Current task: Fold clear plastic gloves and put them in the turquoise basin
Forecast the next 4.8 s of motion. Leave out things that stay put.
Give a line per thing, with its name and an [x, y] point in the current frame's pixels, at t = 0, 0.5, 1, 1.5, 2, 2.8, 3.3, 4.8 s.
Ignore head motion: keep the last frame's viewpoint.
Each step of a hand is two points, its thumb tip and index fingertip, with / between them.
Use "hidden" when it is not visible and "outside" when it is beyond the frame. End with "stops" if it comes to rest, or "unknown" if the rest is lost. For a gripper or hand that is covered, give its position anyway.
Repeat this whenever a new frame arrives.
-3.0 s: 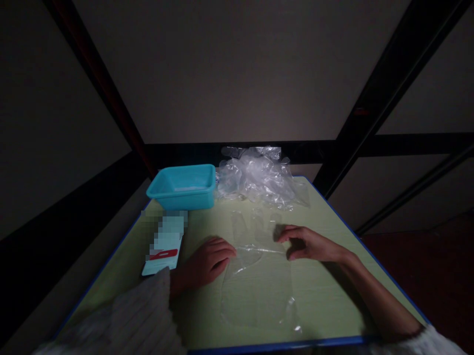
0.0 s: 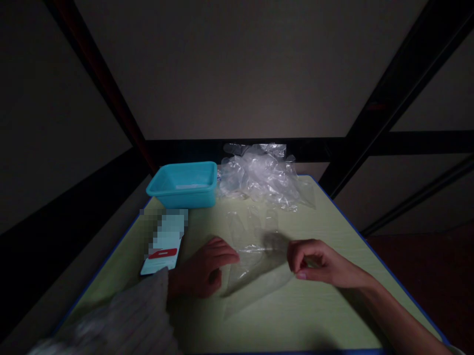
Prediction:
clear plastic glove: [258, 259] [259, 252] [263, 256] [262, 258] [258, 251] [255, 239] [255, 238] [255, 242]
left hand: [227, 271]/[243, 265] [234, 315]/[245, 267] [234, 274]/[244, 274] [234, 275]/[242, 277] [235, 268]/[240, 271] [234, 241]/[232, 236] [228, 247]/[223, 220] [236, 259]/[233, 220]
right hand: [294, 277]/[299, 280] [295, 251]/[299, 254] [305, 287]/[305, 289] [304, 287]/[306, 288] [287, 247]/[291, 252] [287, 251]/[286, 233] [282, 253]/[281, 236] [283, 253]/[276, 238]

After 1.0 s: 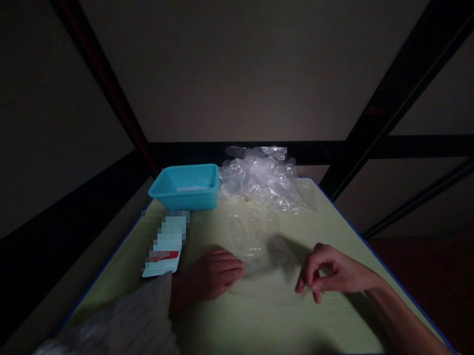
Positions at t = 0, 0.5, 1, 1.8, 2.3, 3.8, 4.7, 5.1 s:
clear plastic glove: [265, 259] [265, 261] [260, 254] [257, 242] [257, 241] [257, 244] stops
left hand: [236, 278]/[246, 277] [236, 278]/[244, 280] [237, 271]/[242, 274] [236, 244]/[233, 238] [230, 250]/[225, 223] [238, 262]/[235, 223] [229, 244]/[226, 220] [248, 290]/[260, 257]
right hand: [308, 290]/[308, 293] [307, 290]/[309, 292] [290, 250]/[293, 255] [289, 255]/[288, 235] [284, 256]/[282, 239] [285, 256]/[278, 241] stops

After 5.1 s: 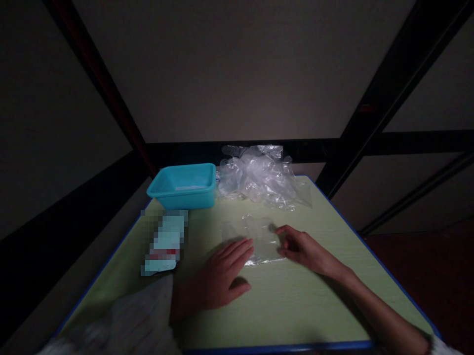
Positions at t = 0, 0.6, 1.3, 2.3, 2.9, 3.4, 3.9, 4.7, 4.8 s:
left hand: [245, 284]/[256, 252] [248, 295]/[258, 257] [248, 298]/[259, 259] unknown
right hand: [281, 251]/[274, 237] [281, 250]/[274, 237] [282, 249]/[278, 237] [266, 258]/[256, 233] [266, 259]/[256, 233] [267, 259]/[256, 234] [267, 259]/[259, 234] [269, 240]/[262, 222] [271, 236]/[264, 220]

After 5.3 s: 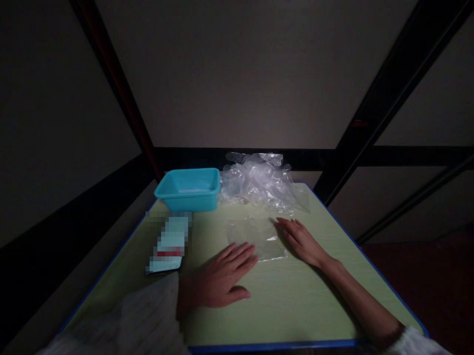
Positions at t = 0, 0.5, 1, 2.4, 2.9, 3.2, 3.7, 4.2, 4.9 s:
clear plastic glove: [256, 240] [256, 240] [256, 240] [256, 238] [256, 237] [256, 238] [261, 236] [267, 287] [259, 279]
left hand: [247, 299]/[258, 262] [246, 298]/[259, 260] [239, 267]/[241, 267] [238, 260]/[241, 266] [238, 257]/[240, 266] [237, 259]/[240, 262] [233, 254]/[240, 257] [240, 258]/[233, 259] [232, 250]/[229, 253]
right hand: [283, 231]/[273, 222] [281, 234]/[271, 226] [279, 261]/[277, 261] [285, 250]/[279, 256] [283, 255]/[279, 258] [283, 251]/[281, 258] [290, 242]/[283, 245] [289, 251]/[291, 255] [275, 245]/[280, 248]

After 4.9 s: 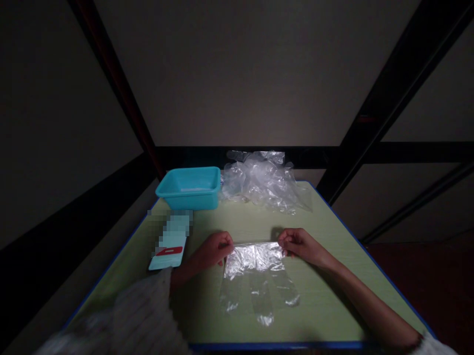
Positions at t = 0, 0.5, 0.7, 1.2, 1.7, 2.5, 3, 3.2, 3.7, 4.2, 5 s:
clear plastic glove: [258, 278] [258, 276] [258, 276] [258, 274] [258, 272] [256, 267] [250, 263] [246, 263] [246, 260] [245, 259] [248, 254]
left hand: [233, 248]/[230, 251] [227, 243]/[229, 243] [227, 242]/[231, 243] [222, 245]/[230, 239] [223, 245]/[231, 237] [225, 246]/[233, 234] [228, 242]/[236, 232] [229, 241]/[236, 230] [226, 241]/[236, 227] [215, 248]/[227, 231] [221, 250]/[236, 234]
right hand: [276, 244]/[280, 247] [279, 234]/[279, 239] [280, 237]/[276, 238] [279, 238]/[274, 239] [280, 238]/[274, 238] [287, 241]/[274, 233] [286, 242]/[275, 237] [285, 247]/[271, 240] [288, 244]/[272, 237] [290, 250]/[270, 251] [292, 249]/[275, 253]

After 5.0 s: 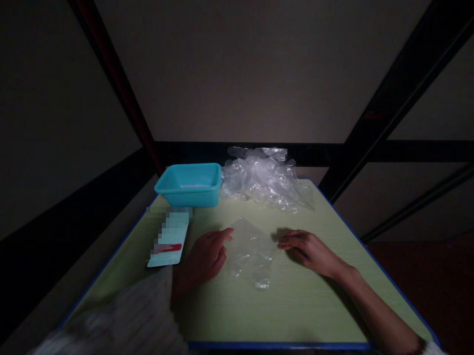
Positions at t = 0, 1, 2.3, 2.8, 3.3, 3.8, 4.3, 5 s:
left hand: [221, 248]/[236, 232] [220, 241]/[231, 228] [223, 247]/[236, 239] [227, 250]/[240, 245] [227, 250]/[238, 247] [230, 258]/[242, 261] [239, 276]/[248, 266] [243, 280]/[255, 274]
right hand: [293, 248]/[275, 252] [288, 273]/[270, 282] [274, 262]/[271, 261] [273, 278]/[276, 279] [272, 276]/[278, 281] stops

